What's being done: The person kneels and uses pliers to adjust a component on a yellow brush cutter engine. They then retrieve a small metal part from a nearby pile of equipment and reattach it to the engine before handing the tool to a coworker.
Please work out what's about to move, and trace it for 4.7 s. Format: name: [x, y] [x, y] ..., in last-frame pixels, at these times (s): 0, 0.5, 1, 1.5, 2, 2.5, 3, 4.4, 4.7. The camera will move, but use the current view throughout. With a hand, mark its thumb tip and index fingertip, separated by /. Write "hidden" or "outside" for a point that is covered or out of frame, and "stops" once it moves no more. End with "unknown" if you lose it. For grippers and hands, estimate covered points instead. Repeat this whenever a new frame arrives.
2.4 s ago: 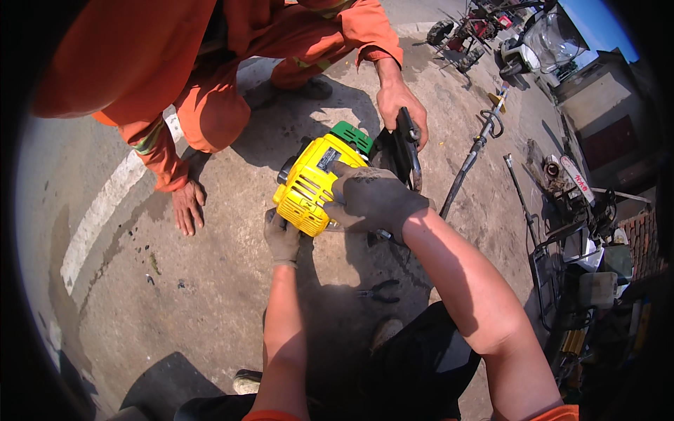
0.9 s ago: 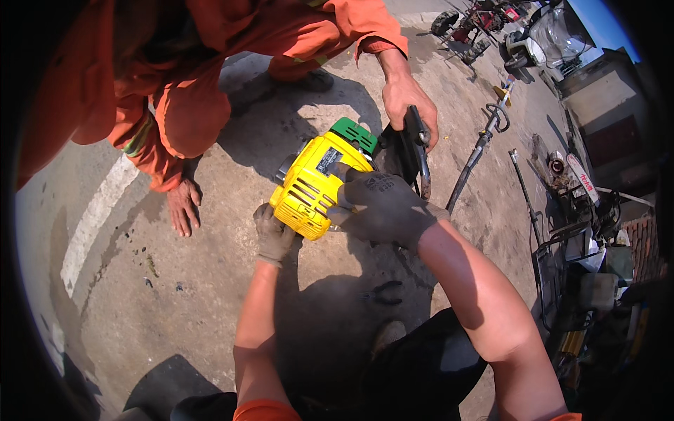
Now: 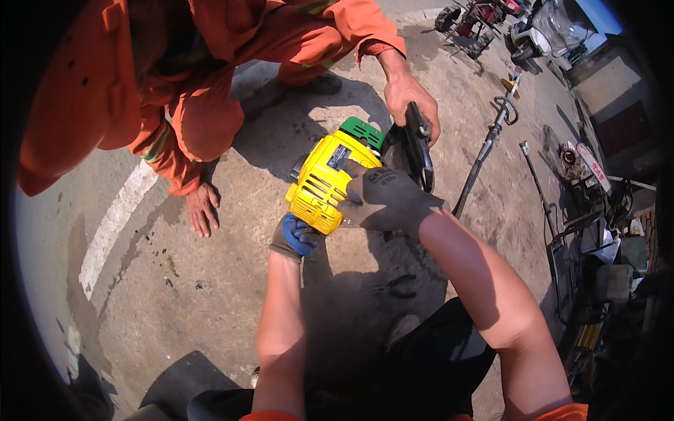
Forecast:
black-handled pliers: [394, 287] [375, 292] [400, 288] [310, 247] [311, 244] [313, 241] [315, 238] hidden [465, 315]
left hand: [307, 203]/[319, 203] [297, 215]/[305, 220] [264, 254]/[277, 251] [307, 237]/[315, 226] [298, 227]/[311, 222] [298, 229]/[313, 221] [307, 231]/[318, 229] [316, 249]/[323, 240] [358, 279]/[366, 268]
right hand: [348, 209]/[359, 197] [384, 288]/[393, 283] [405, 294]/[411, 290] [303, 264]/[308, 261] [323, 244]/[330, 237] [307, 233]/[328, 227] [311, 238]/[322, 240] [453, 313]/[457, 318] [454, 324]/[456, 330]

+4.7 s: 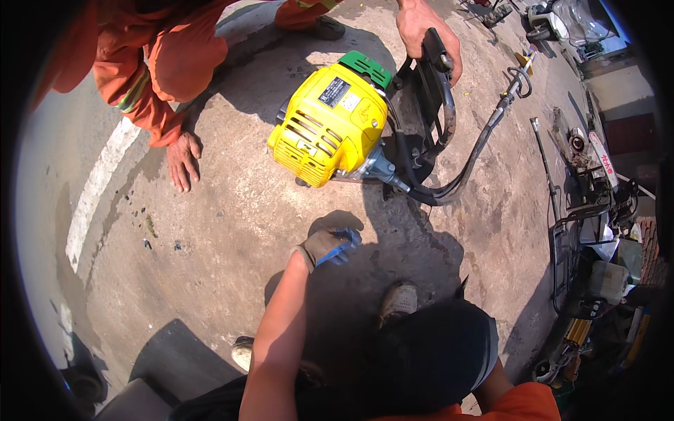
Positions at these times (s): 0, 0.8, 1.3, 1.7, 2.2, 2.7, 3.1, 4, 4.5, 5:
black-handled pliers: [462, 288] [551, 346] outside outside hidden hidden hidden hidden hidden hidden
left hand: [353, 242]/[361, 230] outside unknown
right hand: [450, 297]/[452, 304] [551, 360]/[544, 375] outside outside [557, 411]/[554, 411] outside [562, 405]/[558, 403] [619, 332]/[614, 333] [620, 328]/[614, 329] [612, 332]/[608, 333]

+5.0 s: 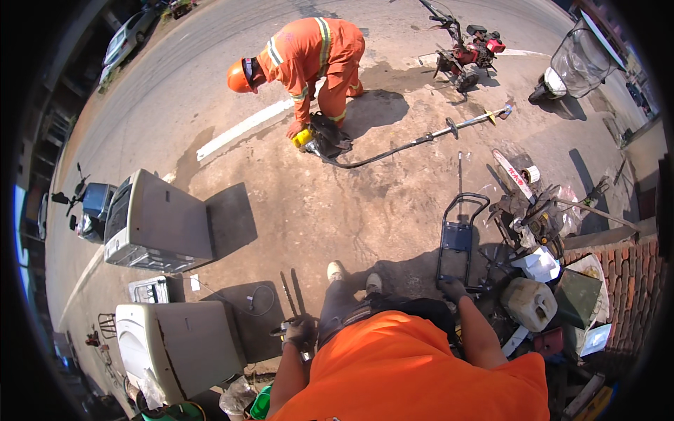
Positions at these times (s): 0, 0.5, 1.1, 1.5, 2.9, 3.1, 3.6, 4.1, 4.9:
left hand: [312, 329]/[315, 325] [311, 326]/[311, 322] [305, 325]/[307, 323] [303, 332]/[302, 330] [314, 320]/[312, 318] [316, 318]/[315, 318] [314, 321]/[312, 320] [309, 312]/[310, 314] [312, 302]/[313, 306]
right hand: [440, 284]/[441, 289] [435, 287]/[437, 292] [433, 194]/[437, 193] [427, 175]/[432, 175] [452, 269]/[454, 272] [454, 274]/[456, 276] [448, 269]/[451, 272] [443, 269]/[448, 269] [447, 156]/[449, 161]

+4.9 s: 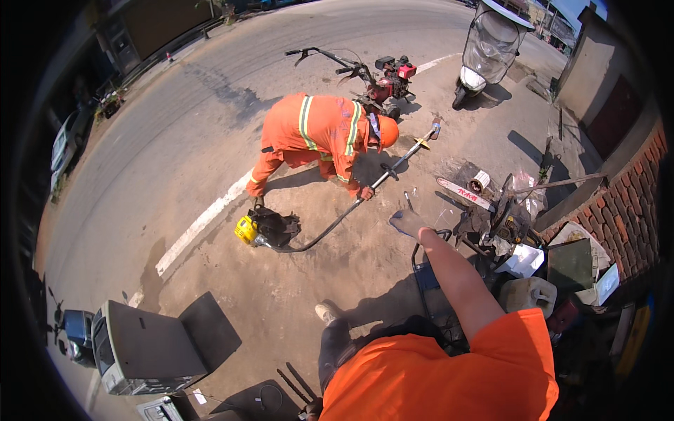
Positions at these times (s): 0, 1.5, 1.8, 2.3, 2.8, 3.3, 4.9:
red tiller with long handlebars: [383, 89] [363, 70] [360, 72] [366, 68] [375, 68] [379, 68] [394, 67]
left hand: [319, 394]/[323, 397] [299, 264]/[301, 268] [307, 280]/[310, 285] [286, 236]/[287, 239] [334, 71]/[331, 77] [333, 73]/[328, 79] [367, 74]/[360, 72]
right hand: [392, 221]/[396, 223] [326, 75]/[333, 79] [330, 79]/[338, 82] [323, 80]/[329, 84] [323, 91]/[325, 91] [319, 92]/[321, 91] [368, 80]/[370, 81]

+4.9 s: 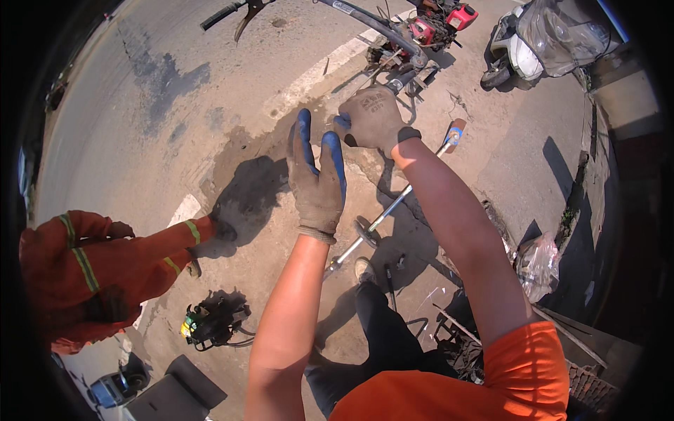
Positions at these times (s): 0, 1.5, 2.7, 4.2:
left hand: [336, 150]/[311, 127] [308, 420]/[312, 418] outside outside
right hand: [344, 121]/[352, 117] [353, 309]/[363, 295] outside/[390, 418] outside

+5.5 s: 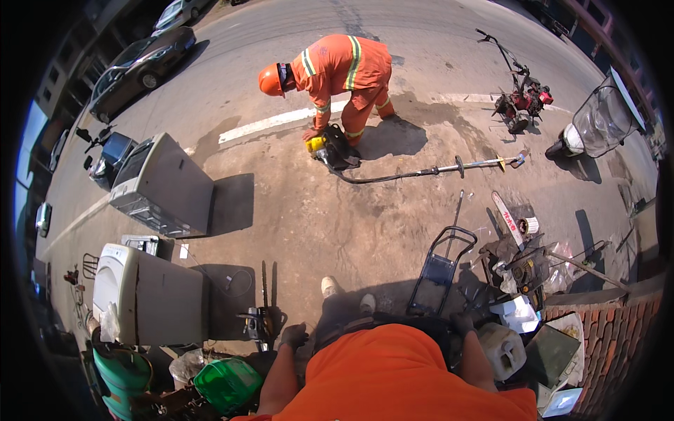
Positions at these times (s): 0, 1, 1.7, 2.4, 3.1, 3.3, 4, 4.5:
right hand: [453, 317]/[451, 321] [445, 313]/[444, 319] [443, 312]/[444, 318] stops

